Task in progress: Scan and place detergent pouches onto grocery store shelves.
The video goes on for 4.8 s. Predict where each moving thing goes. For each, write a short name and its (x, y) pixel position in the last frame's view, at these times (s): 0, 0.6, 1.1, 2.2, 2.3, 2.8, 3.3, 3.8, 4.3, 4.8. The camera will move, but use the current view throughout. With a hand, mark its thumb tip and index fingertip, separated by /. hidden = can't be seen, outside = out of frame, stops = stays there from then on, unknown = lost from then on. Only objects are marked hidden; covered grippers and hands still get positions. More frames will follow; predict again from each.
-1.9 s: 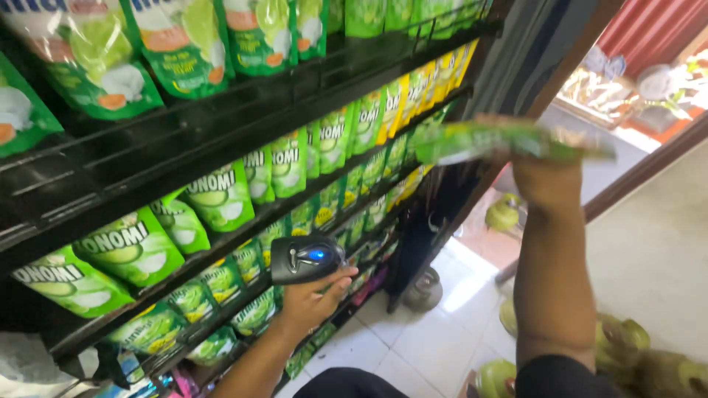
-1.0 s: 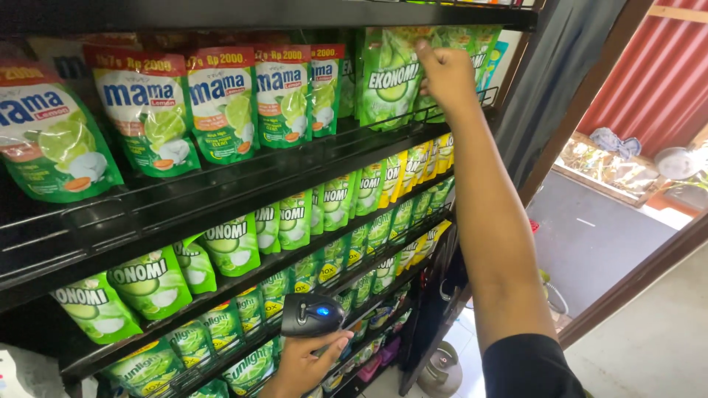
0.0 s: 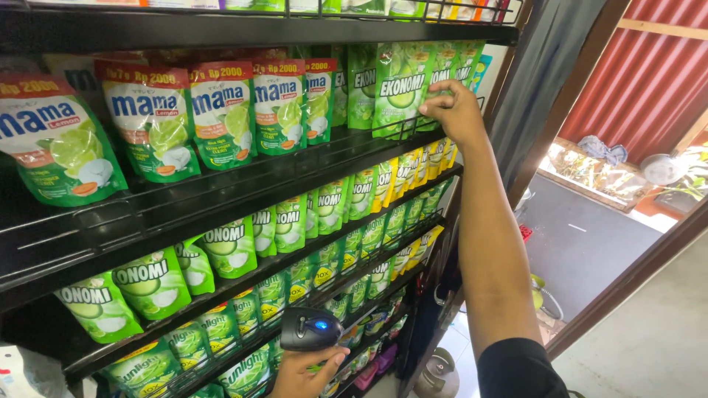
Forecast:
black handheld barcode scanner: (310, 329) (313, 333) (329, 339) outside outside outside outside outside outside outside
left hand: (339, 359)/(342, 351) (343, 361)/(345, 353) (350, 373)/(350, 362) outside outside outside outside outside outside outside
right hand: (421, 108)/(430, 89) (420, 108)/(438, 94) (395, 293)/(388, 304) outside outside outside outside outside outside outside

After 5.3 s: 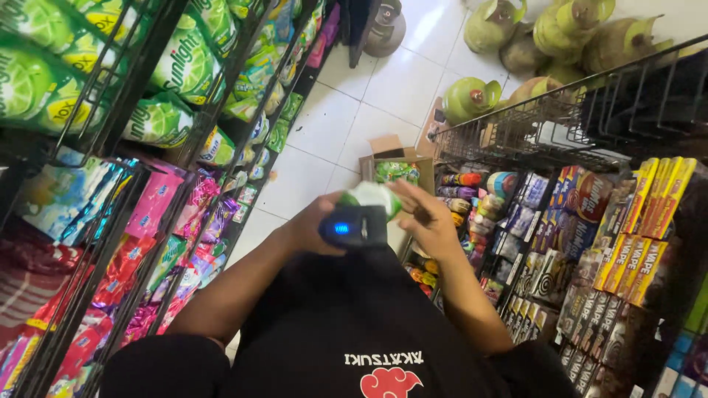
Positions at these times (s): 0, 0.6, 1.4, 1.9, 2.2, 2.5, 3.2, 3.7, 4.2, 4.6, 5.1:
black handheld barcode scanner: (354, 227) (342, 238) (358, 256) (373, 230) (371, 219) (383, 215) (407, 220) (419, 205) (397, 201) (418, 202) (408, 225)
green Ekonomi detergent pouch: (371, 198) (384, 228) (394, 240) (387, 240) (383, 241) (316, 231) (369, 213) (376, 207) (358, 221) (325, 180) (321, 175)
left hand: (347, 248)/(367, 206) (346, 273)/(362, 221) (350, 284)/(368, 254) (368, 262)/(370, 240) (371, 255)/(372, 234) (379, 241)/(375, 220) (358, 218)/(365, 218) (368, 283)/(370, 256) (361, 261)/(372, 222) (350, 225)/(326, 183) (347, 221)/(330, 181)
right hand: (403, 218)/(402, 179) (394, 227)/(393, 213) (394, 248)/(394, 239) (394, 241)/(393, 233) (394, 231)/(394, 220) (351, 255)/(365, 222) (407, 210)/(392, 214) (393, 226)/(399, 204) (375, 240)/(382, 211) (404, 230)/(414, 202) (403, 252)/(404, 245)

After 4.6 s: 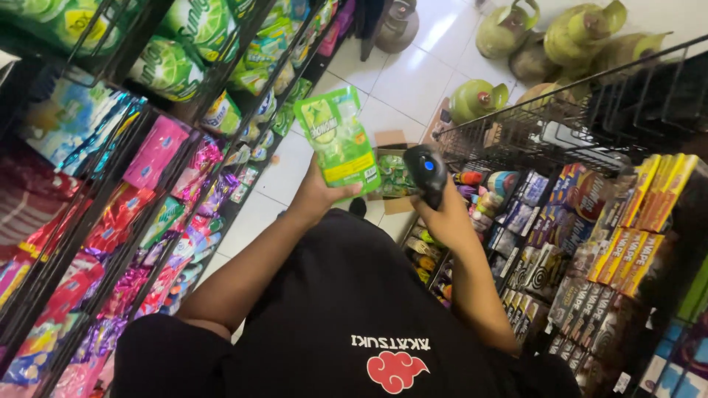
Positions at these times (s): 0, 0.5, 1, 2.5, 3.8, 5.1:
black handheld barcode scanner: (426, 172) (416, 191) (429, 173) (371, 96) outside outside
green Ekonomi detergent pouch: (338, 142) (336, 135) (338, 140) (406, 106) outside hidden
left hand: (358, 188)/(339, 147) (356, 182)/(343, 143) (304, 146)/(354, 144) (415, 115)/(401, 96) outside outside
right hand: (409, 198)/(421, 173) (408, 216)/(410, 210) (421, 205)/(424, 185) (397, 134)/(395, 126) outside unknown

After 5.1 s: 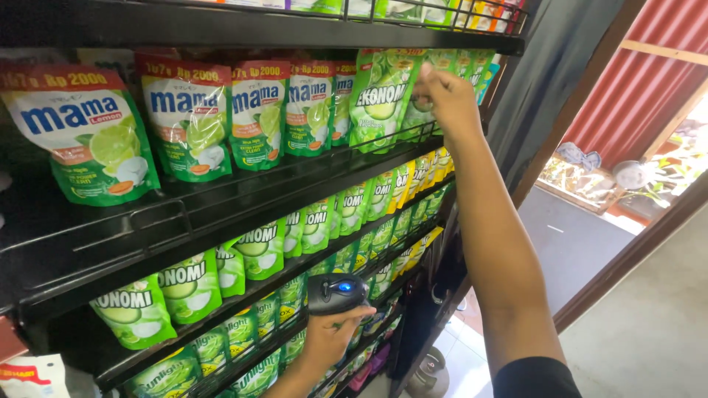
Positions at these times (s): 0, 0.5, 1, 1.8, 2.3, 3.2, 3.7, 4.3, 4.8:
black handheld barcode scanner: (335, 293) (333, 306) (338, 308) (334, 320) (333, 353) outside outside outside outside
green Ekonomi detergent pouch: (383, 99) (382, 101) (396, 104) (409, 98) (400, 123) hidden hidden hidden hidden
left hand: (360, 313)/(371, 310) (357, 325)/(368, 322) (360, 328)/(370, 325) (351, 347)/(366, 345) (352, 388)/(355, 383) outside outside outside outside
right hand: (424, 68)/(416, 88) (408, 109)/(411, 104) (418, 117)/(440, 107) (427, 111)/(450, 107) (387, 307)/(386, 302) outside outside outside outside

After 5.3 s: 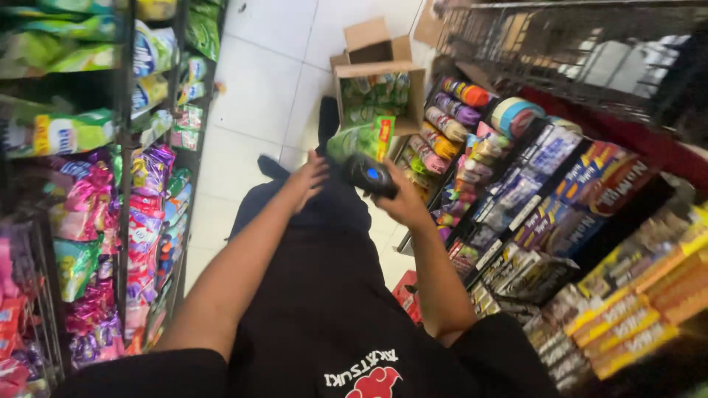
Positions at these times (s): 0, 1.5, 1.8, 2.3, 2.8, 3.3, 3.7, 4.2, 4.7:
black handheld barcode scanner: (371, 177) outside outside outside (462, 393) (407, 372) (402, 371) (438, 329) (503, 317)
green Ekonomi detergent pouch: (363, 140) outside outside outside outside outside outside (348, 321) (376, 308)
left hand: (312, 151)/(323, 162) outside outside outside outside outside outside/(319, 386) (341, 321)/(343, 281) (339, 314)/(345, 304)
right hand: (375, 201)/(374, 172) outside outside (417, 383)/(431, 382) (397, 386)/(412, 379) (364, 382)/(375, 368) (357, 378)/(373, 364) (382, 339)/(398, 327) (440, 318)/(474, 300)

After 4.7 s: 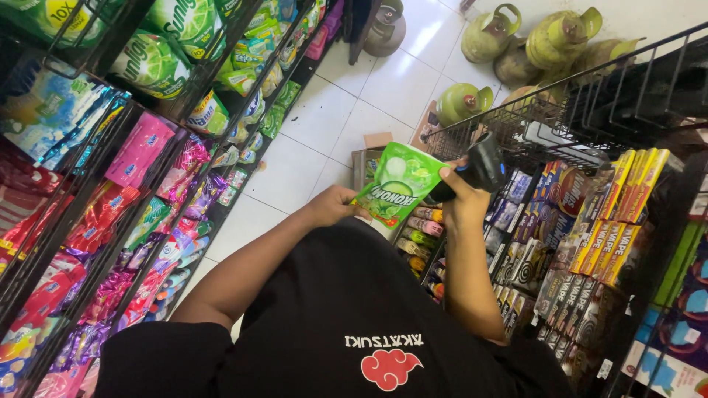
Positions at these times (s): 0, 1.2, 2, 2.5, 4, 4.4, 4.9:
black handheld barcode scanner: (482, 166) (431, 179) (398, 189) (403, 170) hidden hidden (312, 9)
green Ekonomi detergent pouch: (398, 186) (341, 137) (322, 133) (321, 159) (284, 179) (288, 164) (331, 53)
left hand: (366, 214)/(370, 214) (339, 145)/(338, 122) (332, 153)/(324, 127) (299, 143)/(331, 144) (270, 200)/(302, 193) (273, 179)/(313, 150) (312, 63)/(336, 48)
right hand: (443, 173)/(464, 160) (424, 200)/(427, 173) (393, 211)/(397, 197) (390, 199)/(394, 182) (272, 218)/(283, 205) (314, 176)/(328, 155) (339, 65)/(344, 69)

